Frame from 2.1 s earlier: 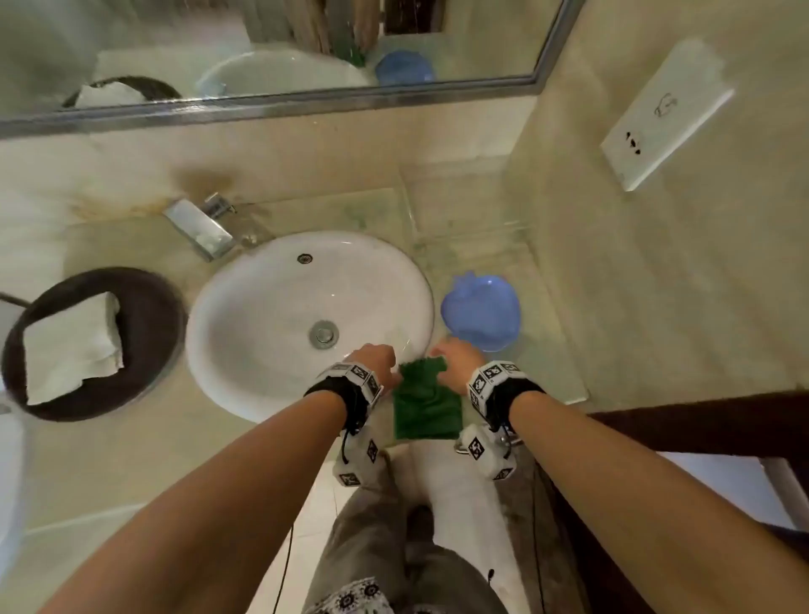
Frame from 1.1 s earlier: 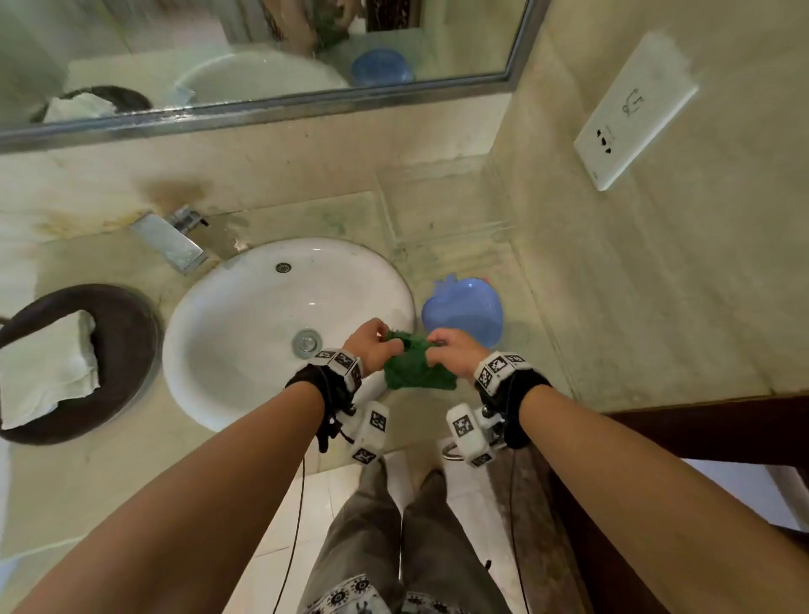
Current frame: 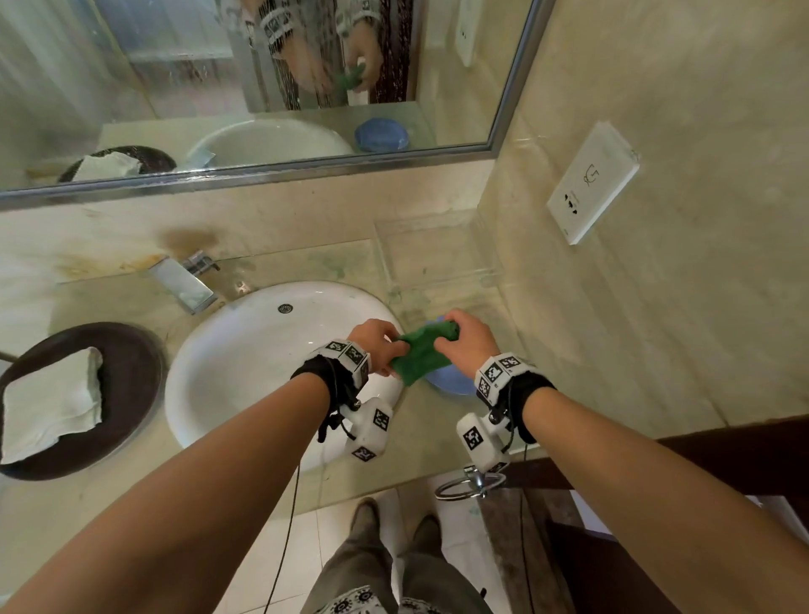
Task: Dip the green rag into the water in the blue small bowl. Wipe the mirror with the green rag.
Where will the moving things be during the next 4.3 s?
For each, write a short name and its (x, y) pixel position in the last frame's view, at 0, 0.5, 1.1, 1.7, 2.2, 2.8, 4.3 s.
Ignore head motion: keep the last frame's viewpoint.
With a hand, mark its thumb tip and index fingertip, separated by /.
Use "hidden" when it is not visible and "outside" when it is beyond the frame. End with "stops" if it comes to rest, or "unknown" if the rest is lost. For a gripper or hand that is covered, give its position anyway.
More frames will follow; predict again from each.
green rag: (423, 351) (448, 355) (477, 360) (469, 359) (469, 357) (475, 336) outside
left hand: (405, 347)/(401, 349) (413, 341)/(413, 352) (393, 415)/(403, 348) (398, 429)/(405, 345) (399, 427)/(405, 344) (398, 380)/(393, 330) unknown
right hand: (439, 341)/(442, 331) (448, 357)/(446, 341) (483, 365)/(482, 357) (479, 359)/(480, 358) (478, 359)/(479, 362) (484, 337)/(479, 326) outside

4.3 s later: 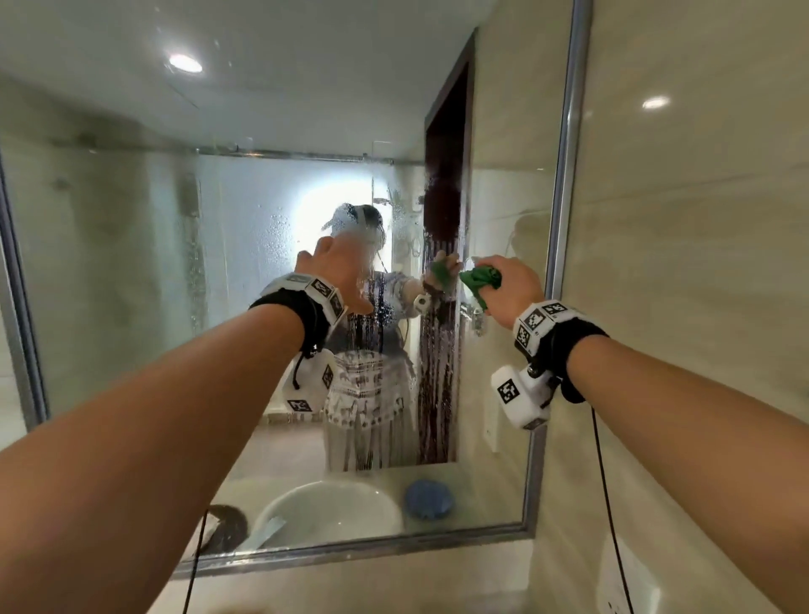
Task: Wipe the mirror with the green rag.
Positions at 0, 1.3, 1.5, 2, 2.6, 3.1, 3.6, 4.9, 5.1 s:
green rag: (480, 281) (440, 280) (510, 243) (415, 294) (474, 202) (443, 236) (405, 234) (381, 292) (392, 234)
left hand: (371, 310)/(361, 245) (378, 286)/(349, 192) (379, 286)/(350, 191) (378, 289)/(351, 192) (378, 287)/(350, 192) (379, 286)/(348, 193) (375, 287)/(348, 193) (337, 273)/(329, 207) (308, 276)/(293, 194)
right hand: (485, 287)/(476, 266) (453, 295)/(439, 276) (523, 252)/(515, 232) (424, 304)/(410, 288) (481, 209)/(485, 189) (448, 245)/(441, 222) (410, 242)/(405, 223) (388, 292)/(369, 279) (393, 243)/(385, 226)

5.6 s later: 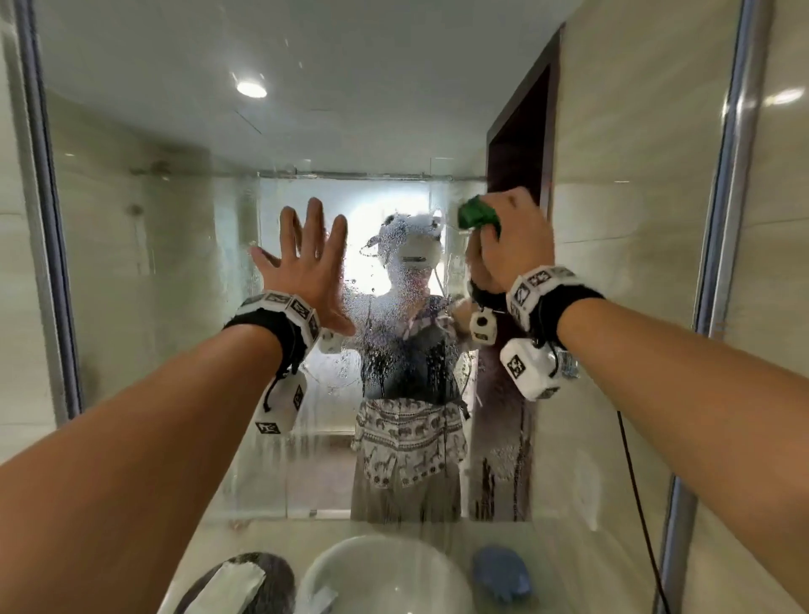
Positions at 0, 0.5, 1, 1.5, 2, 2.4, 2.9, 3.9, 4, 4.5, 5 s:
green rag: (478, 214) (451, 280) (395, 282) (469, 185) (356, 330) (400, 232) (308, 270) (305, 211) (279, 245) (283, 316) (306, 189)
left hand: (363, 335)/(339, 217) (361, 338)/(339, 221) (361, 340)/(339, 222) (361, 340)/(337, 223) (352, 340)/(336, 226) (277, 350)/(264, 228) (277, 353)/(261, 231) (276, 357)/(261, 235) (276, 355)/(260, 236) (211, 330)/(198, 213) (172, 332)/(143, 209)
right hand: (488, 223)/(481, 200) (460, 288)/(445, 266) (411, 293)/(397, 267) (473, 197)/(473, 170) (372, 334)/(344, 317) (413, 243)/(400, 218) (303, 286)/(303, 257) (318, 232)/(305, 197) (293, 267)/(277, 233) (289, 320)/(267, 304) (303, 186)/(318, 165)

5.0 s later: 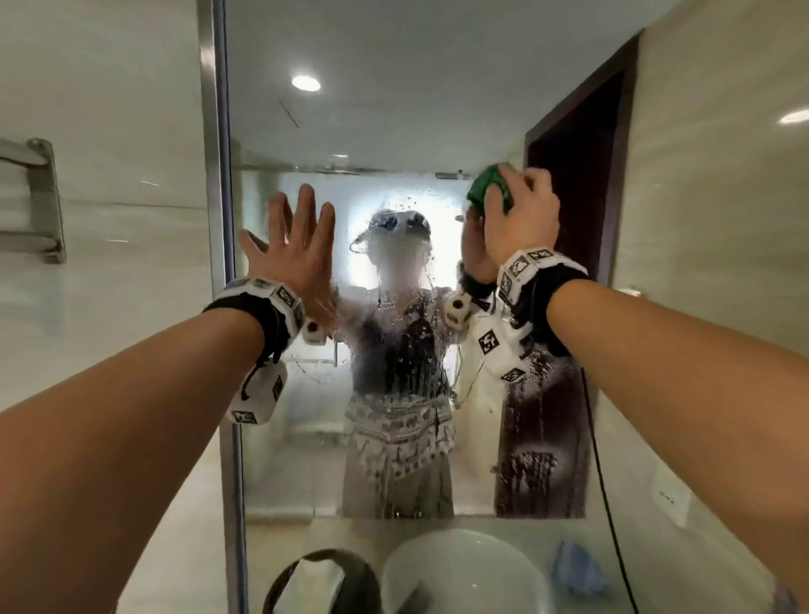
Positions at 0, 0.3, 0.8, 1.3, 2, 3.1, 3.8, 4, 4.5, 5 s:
green rag: (489, 190) (403, 295) (475, 194) (371, 332) (390, 179) (327, 187) (328, 216) (303, 188) (279, 320) (250, 185)
left hand: (348, 330)/(325, 205) (345, 330)/(325, 209) (346, 328)/(325, 211) (344, 331)/(323, 214) (245, 341)/(228, 215) (224, 349)/(220, 215) (224, 351)/(217, 216) (225, 350)/(218, 217) (228, 351)/(217, 219) (226, 351)/(217, 224)
right hand: (494, 186)/(501, 166) (410, 302)/(392, 277) (482, 204)/(481, 172) (381, 344)/(359, 320) (400, 197)/(395, 158) (328, 193)/(337, 167) (337, 227)/(325, 195) (317, 204)/(307, 171) (292, 325)/(264, 303) (268, 198)/(256, 166)

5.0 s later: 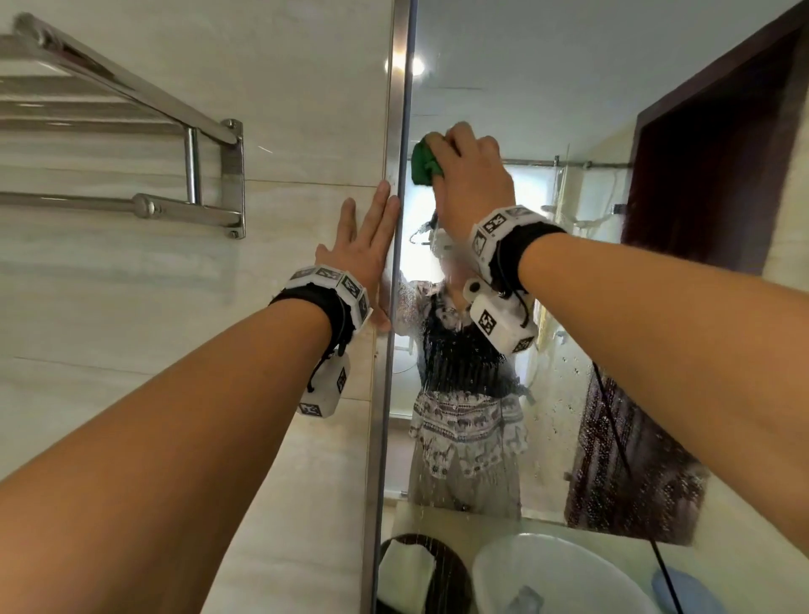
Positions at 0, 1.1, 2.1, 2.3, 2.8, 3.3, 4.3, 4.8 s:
green rag: (426, 163) (478, 288) (515, 324) (493, 423) (581, 408) outside outside outside
left hand: (390, 332)/(390, 203) (388, 336)/(383, 217) (396, 395)/(383, 272) (397, 394)/(383, 270) (416, 377)/(423, 298) (682, 435)/(673, 333) outside outside
right hand: (444, 177)/(433, 143) (491, 303)/(480, 265) (525, 344)/(519, 305) (505, 443)/(485, 416) (598, 423)/(568, 393) outside outside outside

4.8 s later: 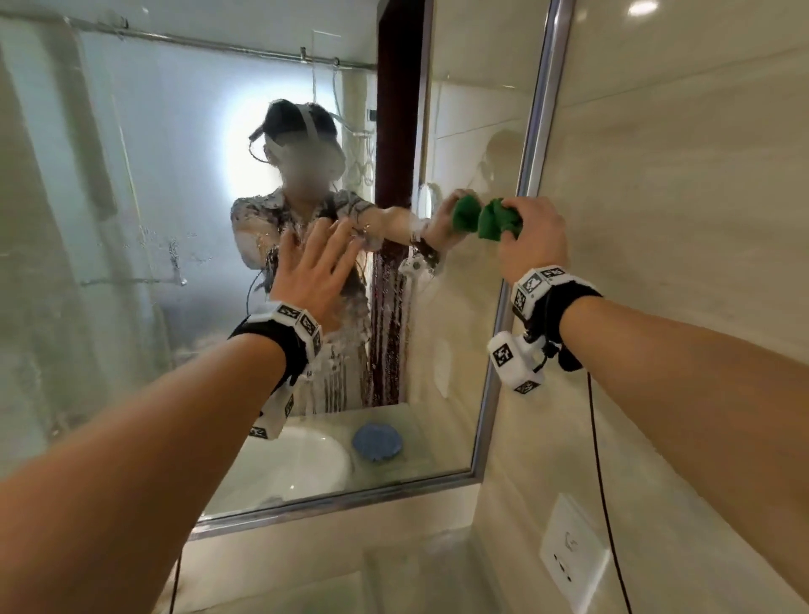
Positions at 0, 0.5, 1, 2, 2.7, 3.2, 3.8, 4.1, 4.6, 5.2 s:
green rag: (498, 220) (472, 283) (476, 202) (400, 300) (393, 264) (382, 265) (331, 319) (338, 302) (317, 256) (316, 256)
left hand: (352, 317)/(355, 234) (327, 332)/(350, 236) (329, 337)/(348, 237) (332, 341)/(348, 238) (336, 342)/(350, 237) (276, 302)/(259, 230) (278, 324)/(239, 223) (279, 327)/(241, 224) stops
right hand: (510, 230)/(506, 203) (483, 293)/(473, 275) (481, 214)/(480, 188) (407, 306)/(390, 293) (397, 269)/(387, 250) (392, 271)/(379, 247) (337, 328)/(317, 309) (345, 307)/(322, 281) (328, 266)/(316, 241) (323, 258)/(304, 234)

